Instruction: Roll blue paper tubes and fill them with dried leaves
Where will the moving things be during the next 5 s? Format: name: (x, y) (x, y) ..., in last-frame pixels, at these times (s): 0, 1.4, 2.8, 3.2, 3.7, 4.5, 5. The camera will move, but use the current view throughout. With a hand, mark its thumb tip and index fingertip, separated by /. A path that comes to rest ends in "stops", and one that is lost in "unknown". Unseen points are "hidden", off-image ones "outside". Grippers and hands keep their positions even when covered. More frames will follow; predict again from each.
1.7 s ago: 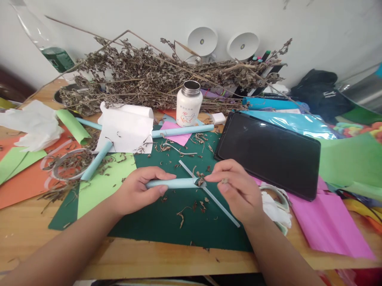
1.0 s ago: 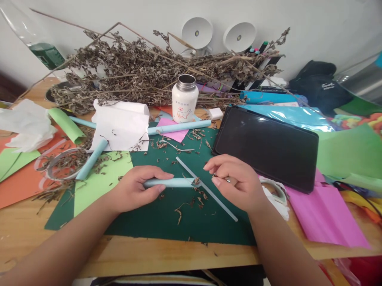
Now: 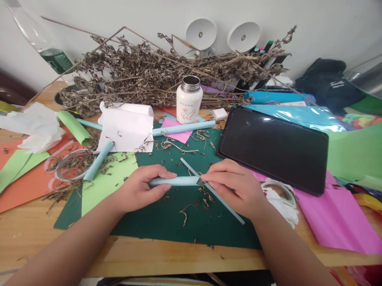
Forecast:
light blue paper tube: (175, 181) (168, 160) (176, 177) (177, 178) (178, 184) stops
small dried leaf clump: (205, 203) (205, 203) (200, 173) (202, 178) (204, 184) stops
left hand: (166, 186)/(174, 180) (160, 166)/(163, 160) (171, 181)/(176, 175) (170, 182)/(175, 176) (170, 189)/(176, 181) (168, 189)/(176, 182) (168, 191)/(176, 184)
right hand: (212, 181)/(200, 179) (209, 215)/(197, 192) (212, 180)/(204, 179) (214, 184)/(197, 179) (205, 188)/(196, 179) (206, 188)/(198, 190) (205, 186)/(208, 190)

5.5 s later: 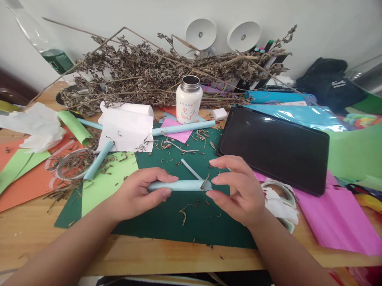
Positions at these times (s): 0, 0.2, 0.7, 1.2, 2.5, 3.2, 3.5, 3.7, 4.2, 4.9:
light blue paper tube: (177, 186) (176, 182) (177, 181) (177, 185) (171, 168) (181, 184) (181, 181) (173, 163) (162, 147) (159, 147)
left hand: (167, 191)/(174, 184) (168, 189)/(175, 180) (167, 188)/(174, 180) (167, 189)/(175, 183) (164, 174)/(166, 167) (169, 189)/(178, 183) (171, 184)/(177, 178) (161, 169)/(165, 165) (154, 155)/(156, 152) (154, 154)/(154, 150)
right hand: (211, 187)/(214, 185) (205, 183)/(206, 181) (209, 180)/(205, 182) (206, 205)/(195, 195) (205, 190)/(206, 198) (207, 204)/(197, 191) (220, 191)/(202, 186) (218, 179)/(211, 176) (213, 193)/(212, 197) (185, 216)/(184, 210)

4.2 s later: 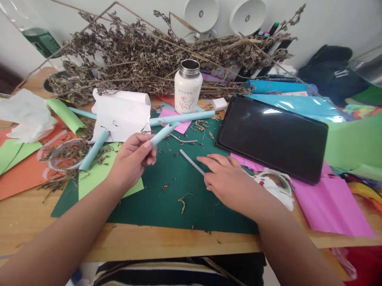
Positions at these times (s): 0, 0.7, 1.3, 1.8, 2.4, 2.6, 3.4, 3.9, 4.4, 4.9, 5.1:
light blue paper tube: (160, 136) (157, 135) (157, 136) (178, 168) (174, 169) (175, 170) (177, 176) (157, 141) (160, 141) (172, 157) (174, 167)
curved dried leaf sprig: (183, 203) (183, 203) (180, 206) (211, 164) (199, 169) hidden hidden hidden hidden hidden hidden
small dried leaf fragment: (165, 187) (165, 187) (165, 187) (165, 187) (165, 187) (165, 187) (165, 187) (165, 187) (165, 187) (204, 160) (198, 164)
left hand: (152, 144)/(153, 141) (151, 143)/(152, 139) (149, 144)/(152, 139) (168, 171)/(172, 166) (166, 174)/(171, 167) (167, 176)/(174, 169) (169, 179)/(175, 173) (144, 147)/(146, 143) (150, 147)/(152, 143) (163, 162)/(166, 156) (169, 171)/(174, 165)
right hand: (212, 183)/(211, 187) (184, 204)/(183, 199) (180, 208)/(185, 205) (214, 166)/(215, 164) (207, 176)/(198, 173) (202, 171)/(201, 172) (203, 196)/(191, 185) (206, 171)/(208, 179) (173, 191)/(163, 184) (205, 161)/(203, 165) (201, 163)/(202, 166)

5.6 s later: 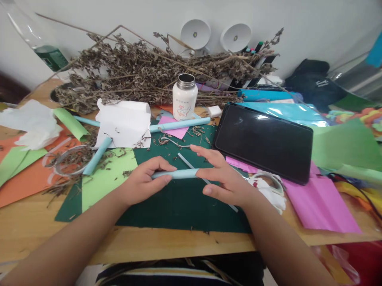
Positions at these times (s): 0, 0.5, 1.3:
light blue paper tube: (177, 174) (187, 178) (192, 164)
left hand: (168, 176)/(171, 172) (186, 188)/(189, 183) (197, 155)/(204, 162)
right hand: (201, 191)/(192, 180) (199, 178)/(199, 176) (210, 177)/(209, 174)

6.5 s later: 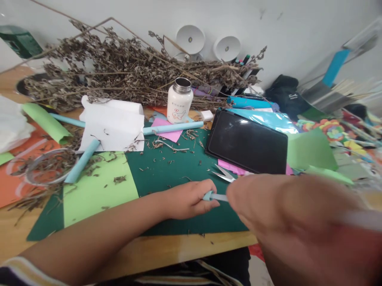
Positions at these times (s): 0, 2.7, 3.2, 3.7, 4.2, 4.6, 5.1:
light blue paper tube: hidden (186, 168) (192, 171) (205, 207) (202, 203) (202, 208) (198, 210)
thin translucent straw: (222, 198) (370, 220) (206, 187) hidden (224, 198) (245, 218) (255, 212)

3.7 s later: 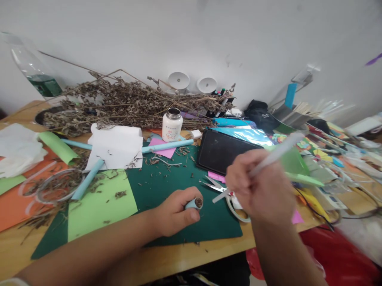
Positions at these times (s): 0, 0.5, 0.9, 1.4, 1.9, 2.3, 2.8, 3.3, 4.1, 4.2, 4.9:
light blue paper tube: (193, 205) (195, 208) (196, 215) (193, 218) (194, 216) (194, 215) (195, 216) (196, 215) (198, 208) (197, 208) (203, 216)
thin translucent straw: (260, 168) (214, 203) (234, 220) (242, 215) (242, 216) (237, 216) (232, 220) (231, 220) (207, 212) (207, 214) (242, 225)
left hand: (201, 213)/(196, 215) (202, 216)/(193, 213) (197, 216)/(189, 216) (196, 219)/(188, 218) (195, 218)/(187, 217) (195, 217)/(186, 216) (197, 219)/(186, 216) (199, 218)/(189, 215) (189, 211)/(197, 210) (191, 207)/(196, 211) (199, 227)/(206, 208)
right hand: (270, 165)/(246, 165) (225, 209)/(212, 197) (209, 218)/(209, 219) (207, 220)/(204, 219) (204, 220)/(204, 222) (213, 215)/(213, 217) (211, 222)/(209, 222) (210, 222)/(204, 219) (208, 215)/(213, 218) (212, 218)/(211, 218) (215, 223)/(214, 218)

